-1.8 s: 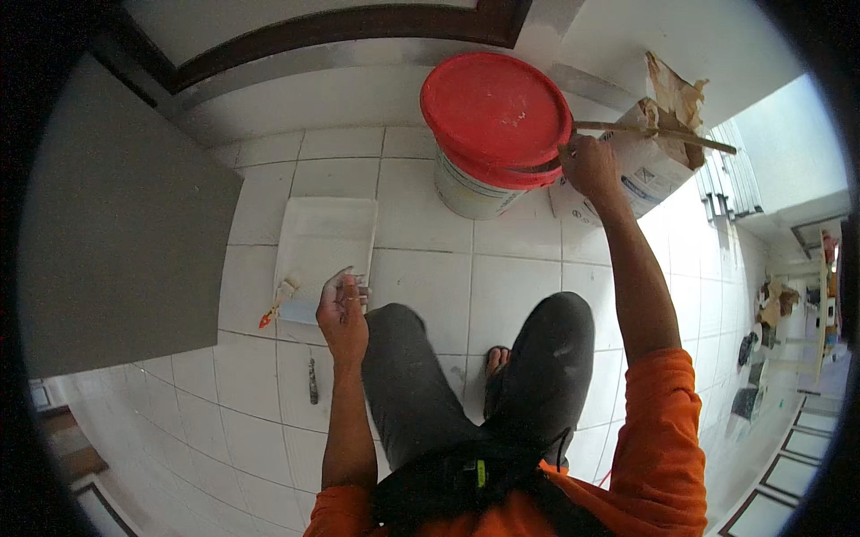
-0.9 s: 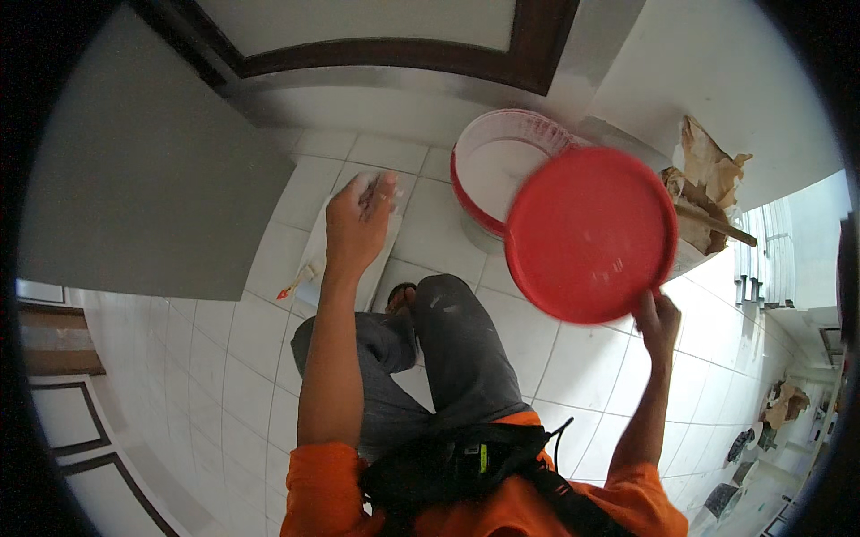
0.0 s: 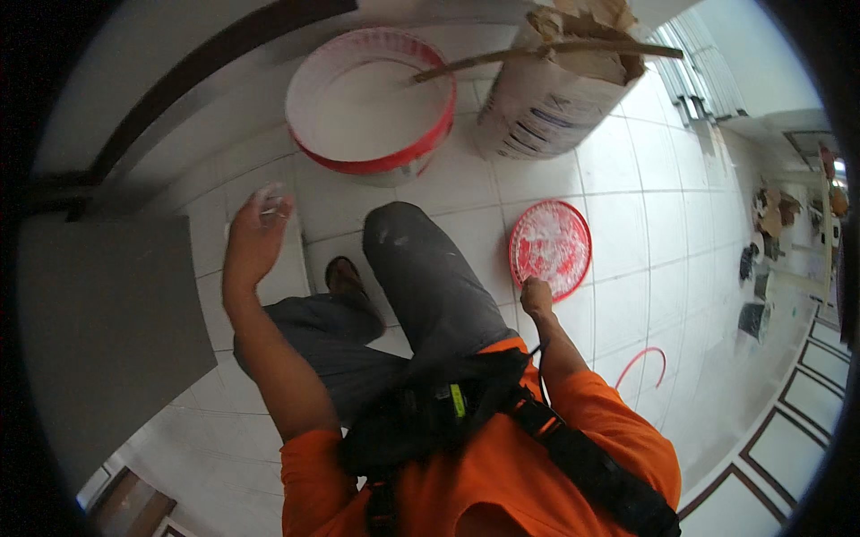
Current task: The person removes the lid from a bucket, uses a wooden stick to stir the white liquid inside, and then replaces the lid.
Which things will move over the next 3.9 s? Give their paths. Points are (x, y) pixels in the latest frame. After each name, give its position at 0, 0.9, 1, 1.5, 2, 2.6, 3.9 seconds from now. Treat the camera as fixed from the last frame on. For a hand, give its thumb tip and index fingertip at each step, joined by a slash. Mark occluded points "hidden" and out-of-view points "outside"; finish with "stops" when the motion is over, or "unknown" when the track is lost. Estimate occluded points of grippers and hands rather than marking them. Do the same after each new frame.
red plastic bucket lid: (550, 250) (508, 271) stops
long wooden stick: (537, 51) outside outside (341, 8) (328, 6) (303, 1) outside
left hand: (288, 198)/(274, 186) (296, 231)/(281, 213) (301, 231)/(286, 214) (315, 226)/(297, 205) (314, 232)/(295, 213) (303, 233)/(287, 214) (309, 227)/(291, 210)
right hand: (526, 279)/(527, 283) outside/(346, 7) outside/(358, 6) outside/(365, 9) outside/(362, 8) outside outside/(350, 5)

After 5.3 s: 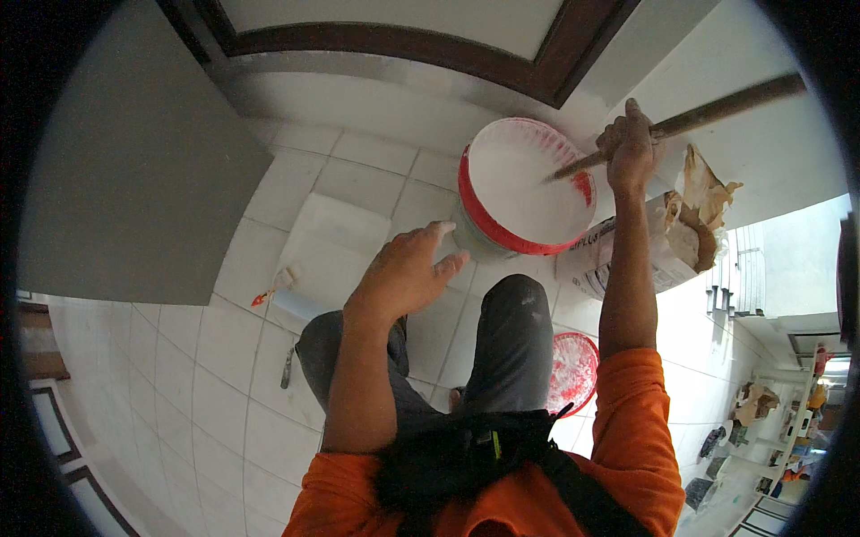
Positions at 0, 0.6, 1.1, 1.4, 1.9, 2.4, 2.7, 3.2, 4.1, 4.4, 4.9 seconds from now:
long wooden stick: (645, 136) (590, 119) (593, 119) (623, 141) (641, 148) (638, 141) (633, 139) (619, 123) (622, 133) (640, 149) (597, 132)
right hand: (627, 103)/(619, 128) (565, 94)/(571, 127) (576, 92)/(576, 125) (634, 109)/(619, 133) (634, 111)/(625, 137) (619, 114)/(621, 133) (615, 109)/(612, 121) (609, 89)/(603, 111) (605, 113)/(602, 100) (626, 141)/(628, 132) (591, 112)/(582, 106)

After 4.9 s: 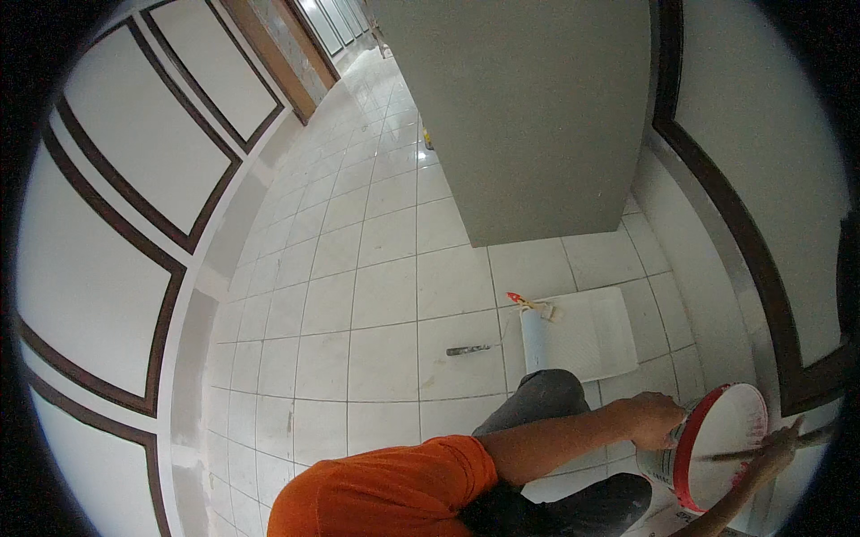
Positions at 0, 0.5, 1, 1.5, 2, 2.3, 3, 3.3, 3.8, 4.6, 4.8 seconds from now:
long wooden stick: (781, 447) (762, 440) (757, 445) (769, 460) (785, 486) (790, 474) hidden (796, 468) (795, 466) (783, 468) (798, 430)
left hand: (667, 447)/(668, 425) (668, 447)/(669, 424) (668, 453)/(675, 425) (664, 451)/(668, 425) (666, 443)/(675, 413) (664, 436)/(670, 409) (666, 441)/(671, 414) (666, 439)/(673, 411) (684, 451)/(691, 431) (679, 451)/(688, 428) (686, 429)/(692, 411)
right hand: (792, 429)/(792, 419) (770, 424)/(772, 422) (764, 437)/(773, 438) (768, 439)/(782, 433) unknown

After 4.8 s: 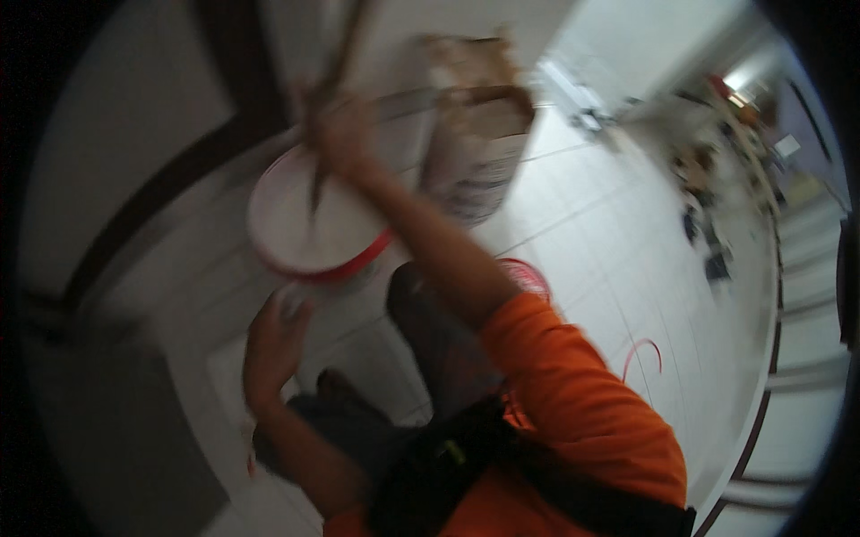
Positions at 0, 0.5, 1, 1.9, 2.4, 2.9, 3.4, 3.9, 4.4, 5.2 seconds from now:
long wooden stick: (331, 105) (303, 111) (467, 166) (522, 301) (504, 315) (504, 309) (504, 312) (507, 309) (551, 203) (452, 101)
white bucket with red rim: (317, 219) (317, 219) (317, 219) (332, 211) (340, 215) (339, 213) (340, 215) (344, 215) (346, 217) (352, 213)
left hand: (314, 302)/(301, 286) (342, 319)/(321, 305) (337, 310)/(312, 297) (306, 249)/(292, 253) (271, 242)/(289, 254) (270, 244)/(287, 253) (277, 246)/(291, 258) (287, 252)/(298, 258) (296, 247)/(314, 263) (307, 242)/(324, 263)
right hand: (323, 109)/(329, 115) (273, 106)/(282, 138) (429, 154)/(436, 178) (508, 273)/(494, 286) (472, 285)/(458, 298) (475, 277)/(465, 297) (474, 281)/(464, 299) (476, 278)/(468, 296) (579, 167)/(551, 202) (401, 87)/(421, 117)

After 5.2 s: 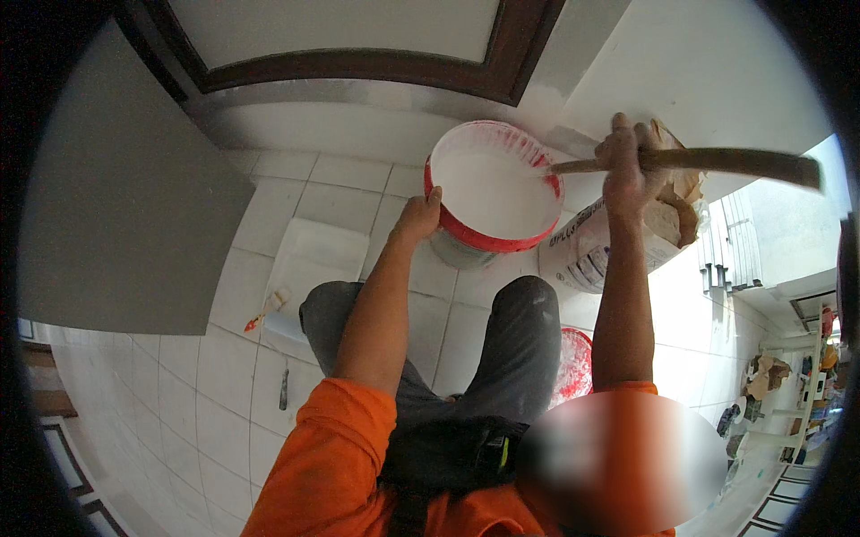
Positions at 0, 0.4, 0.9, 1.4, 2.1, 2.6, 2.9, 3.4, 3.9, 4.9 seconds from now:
long wooden stick: (645, 160) (643, 154) (619, 126) (619, 118) (658, 152) (715, 199) (714, 203) (674, 172) (619, 278) (619, 278)
right hand: (624, 122)/(622, 154) (624, 119)/(621, 138) (601, 88)/(594, 122) (613, 80)/(594, 108) (652, 117)/(636, 141) (796, 188)/(774, 217) (796, 196)/(772, 222) (674, 142)/(653, 159) (554, 214)/(562, 209) (543, 225)/(532, 233)

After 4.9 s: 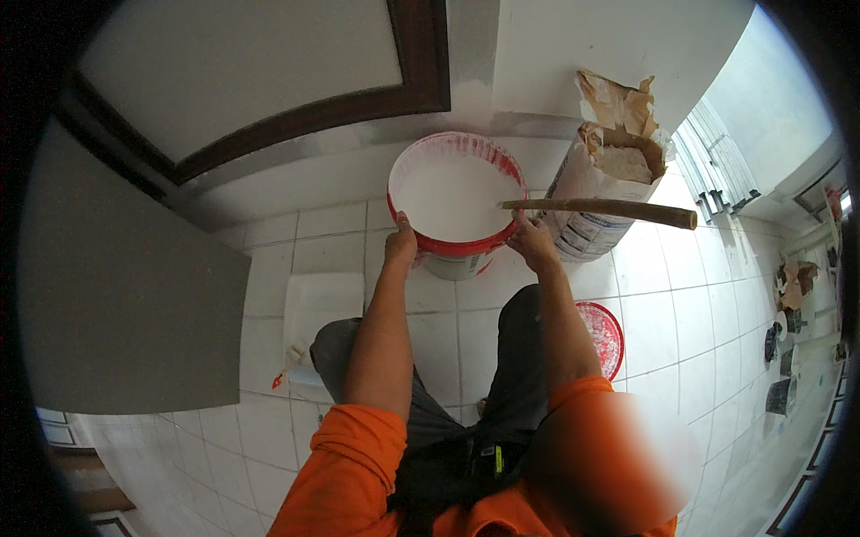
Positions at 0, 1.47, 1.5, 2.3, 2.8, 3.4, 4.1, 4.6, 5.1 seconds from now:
long wooden stick: (591, 205) (591, 205) (591, 205) (591, 205) (624, 355) (611, 321) (608, 346) (588, 393) (588, 393)
white bucket with red rim: (456, 200) (463, 254) (463, 256) (462, 290) (470, 288) (470, 291) (469, 288) (456, 309) (449, 315)
left hand: (401, 211)/(418, 234) (429, 303)/(446, 330) (426, 304)/(444, 331) (414, 312)/(424, 332) (417, 315)/(422, 334) (405, 308)/(411, 329) (394, 273)/(407, 291) (386, 329)/(407, 343) (384, 353)/(403, 364)
right hand: (515, 208)/(511, 220) (540, 261)/(541, 238) (541, 262)/(540, 243) (542, 327)/(531, 337) (568, 324)/(569, 312) (556, 307)/(558, 319) (535, 332)/(540, 331) (541, 369)/(560, 357) (480, 393)/(486, 375)

